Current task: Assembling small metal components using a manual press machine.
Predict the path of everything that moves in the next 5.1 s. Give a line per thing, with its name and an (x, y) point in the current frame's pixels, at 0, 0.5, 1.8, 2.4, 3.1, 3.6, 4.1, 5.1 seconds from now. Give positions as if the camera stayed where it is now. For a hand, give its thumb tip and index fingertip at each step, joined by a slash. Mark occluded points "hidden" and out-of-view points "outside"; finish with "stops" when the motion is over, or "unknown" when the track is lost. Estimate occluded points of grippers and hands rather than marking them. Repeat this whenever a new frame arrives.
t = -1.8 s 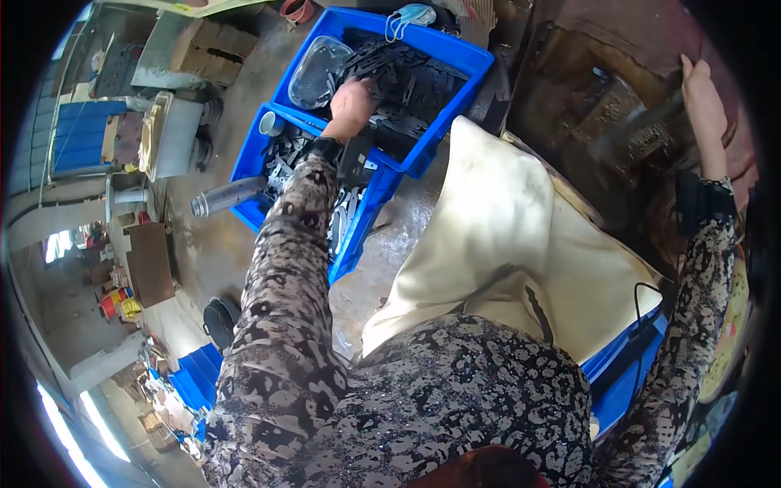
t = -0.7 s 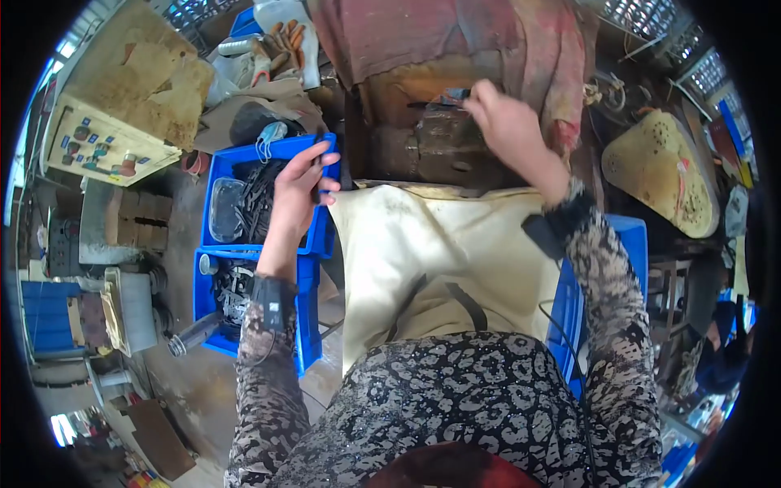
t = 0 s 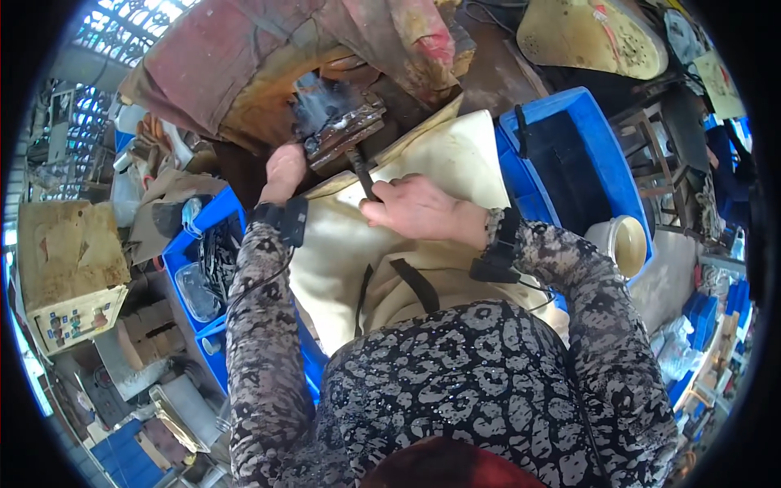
rusty hinged press plate with lever handle: (349, 140) (352, 144) (352, 144) (352, 144) (344, 147) hidden hidden (270, 145)
flat dark metal strip: hidden (340, 98) (393, 81) (399, 76) (405, 71) (407, 68) (405, 69) (400, 71)
flat dark metal strip: (270, 166) (312, 124) (340, 127) hidden hidden hidden hidden hidden
left hand: (300, 153)/(301, 154) (314, 141)/(313, 138) (312, 149)/(326, 133) (229, 217)/(227, 202) (396, 206)/(397, 188) (321, 56)/(311, 42) (290, 24)/(289, 12) (244, 327)/(245, 327)
right hand: (382, 222)/(378, 208) (323, 112)/(331, 109) (398, 90)/(407, 91) (402, 87)/(411, 87) (408, 82)/(413, 73) stops

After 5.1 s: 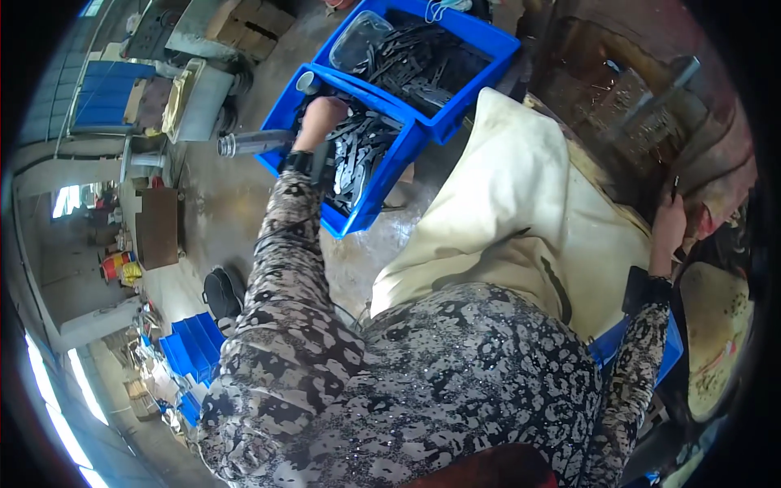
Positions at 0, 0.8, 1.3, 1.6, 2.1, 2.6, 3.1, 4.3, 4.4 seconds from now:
rusty hinged press plate with lever handle: (635, 112) (635, 112) (635, 112) (635, 112) (635, 112) (635, 112) (635, 112) (650, 117) (649, 117)
flat gray metal strip: hidden (378, 55) (582, 90) (612, 94) (622, 120) (618, 120) (617, 120) (625, 123) (624, 122)
left hand: (349, 108)/(347, 108) (368, 52)/(376, 58) (592, 100)/(592, 105) (612, 109)/(618, 107) (598, 127)/(609, 124) (597, 127)/(603, 126) (598, 126)/(600, 125) (603, 132)/(606, 128) (604, 132)/(607, 128)

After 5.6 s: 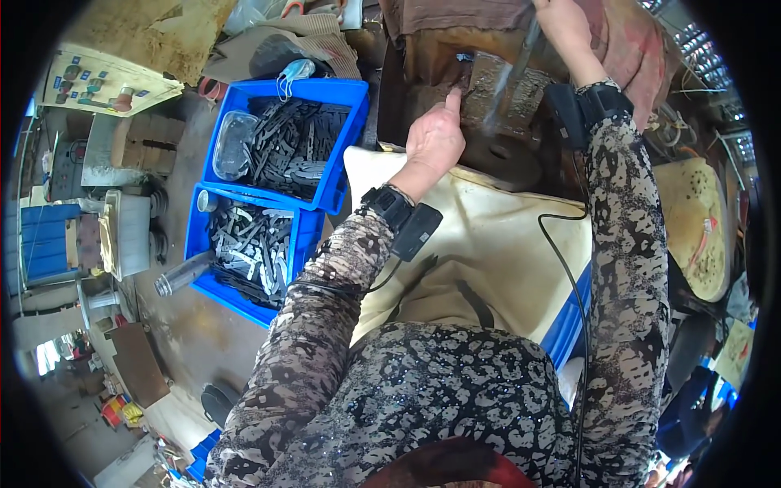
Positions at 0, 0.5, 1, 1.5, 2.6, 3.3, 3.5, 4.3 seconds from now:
rusty hinged press plate with lever handle: (505, 95) (505, 93) (507, 88) (503, 86) (502, 151) stops
flat dark metal strip: hidden outside outside outside (496, 230) (527, 123) (563, 122) (563, 141)
flat dark metal strip: hidden hidden hidden hidden (487, 123) (528, 118) (558, 120) (551, 137)
flat gray metal strip: (460, 83) (467, 104) (470, 102) (463, 99) hidden (476, 120) (452, 102) (486, 123)
left hand: (448, 124)/(456, 98) (454, 131)/(461, 124) (457, 134)/(462, 125) (452, 130)/(458, 125) (441, 119)/(442, 122) (474, 150)/(486, 133) (441, 121)/(452, 80) (455, 118)/(473, 116)
right hand: outside outside outside outside (487, 242)/(493, 227) (523, 125)/(525, 122) (558, 135)/(561, 127) (561, 152)/(566, 150)

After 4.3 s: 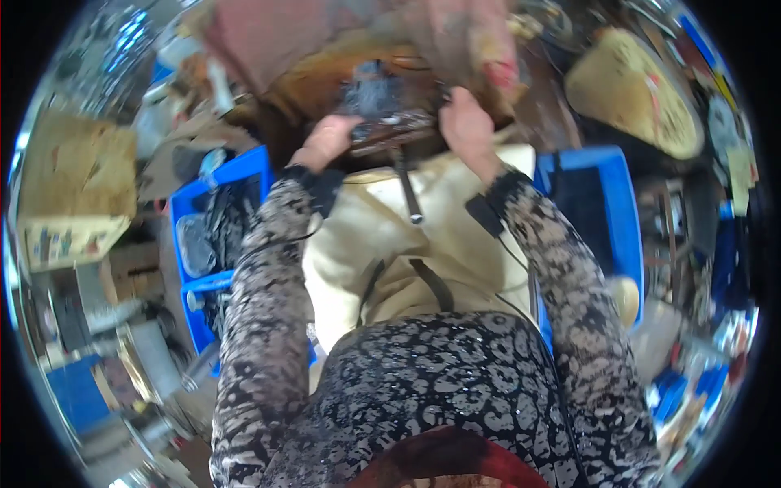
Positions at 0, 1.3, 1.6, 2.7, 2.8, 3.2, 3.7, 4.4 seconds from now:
rusty hinged press plate with lever handle: (393, 137) (369, 93) stops
flat dark metal strip: (445, 95) (450, 88) (451, 88) (468, 70) (463, 72) (468, 69) (455, 81) (445, 89)
flat dark metal strip: (448, 96) (454, 91) (456, 91) (479, 62) (474, 62) (479, 59) (463, 77) (451, 86)
shiny metal strip with holes: hidden hidden hidden hidden hidden (246, 306) (225, 320) (279, 174)
left hand: (347, 133)/(362, 122) (343, 24)/(340, 5) (344, 20)/outside (227, 289)/(225, 281) (237, 310)/(239, 306) (250, 315)/(244, 302) (233, 325)/(229, 325) (287, 213)/(289, 190)
right hand: (448, 107)/(453, 102) (451, 102)/(453, 98) (452, 102)/(454, 99) (465, 86)/(464, 80) (460, 85)/(458, 81) (465, 85)/(464, 80) (455, 95)/(459, 93) (444, 104)/(438, 98)

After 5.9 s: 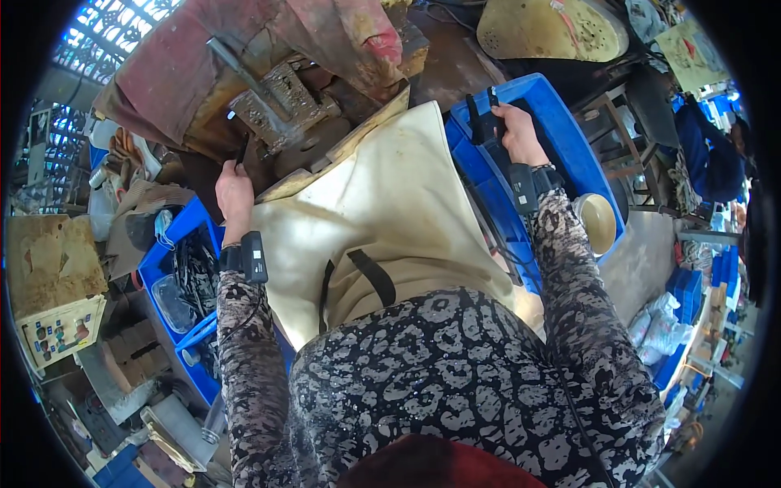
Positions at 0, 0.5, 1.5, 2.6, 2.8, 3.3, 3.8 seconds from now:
left hand: (240, 163)/(237, 162) (238, 165)/(235, 163) (239, 165)/(238, 164) (247, 172)/(240, 148) stops
right hand: (492, 108)/(489, 102) (481, 111)/(482, 108) (474, 113)/(477, 109) (207, 29)/(234, 16) (206, 30)/(229, 21) stops

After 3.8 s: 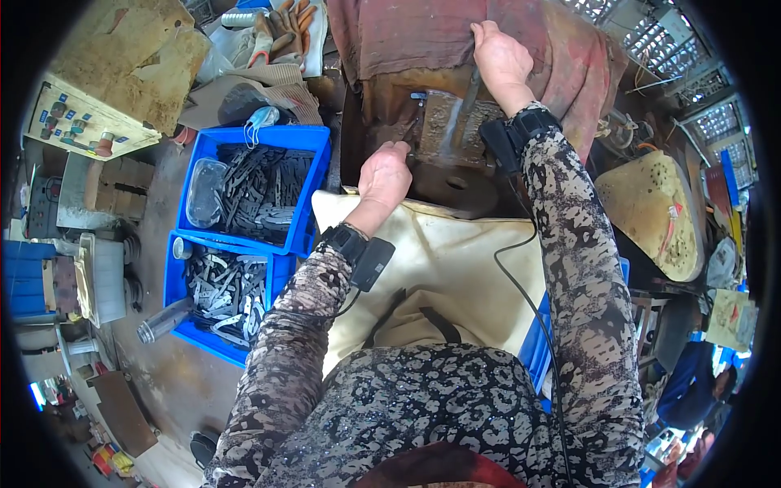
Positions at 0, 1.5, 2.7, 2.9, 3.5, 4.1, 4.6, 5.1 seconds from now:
rusty hinged press plate with lever handle: (456, 127) (457, 127) (456, 128) (456, 128) (456, 127) (455, 128) (449, 129) (450, 155)
shiny metal strip with holes: (409, 132) (409, 131) (409, 135) (408, 135) (408, 135) (407, 134) (400, 130) (403, 108)
left hand: (397, 164)/(406, 152) (398, 162)/(407, 152) (399, 163)/(408, 153) (399, 162)/(407, 153) (399, 161)/(408, 152) (398, 163)/(406, 155) (395, 155)/(402, 149) (389, 140)/(403, 121)
right hand: (474, 28)/(486, 36) (472, 27)/(487, 38) (472, 29)/(485, 39) (472, 29)/(484, 38) (469, 27)/(483, 38) (470, 28)/(481, 40) (470, 27)/(481, 37) (479, 167)/(489, 167)

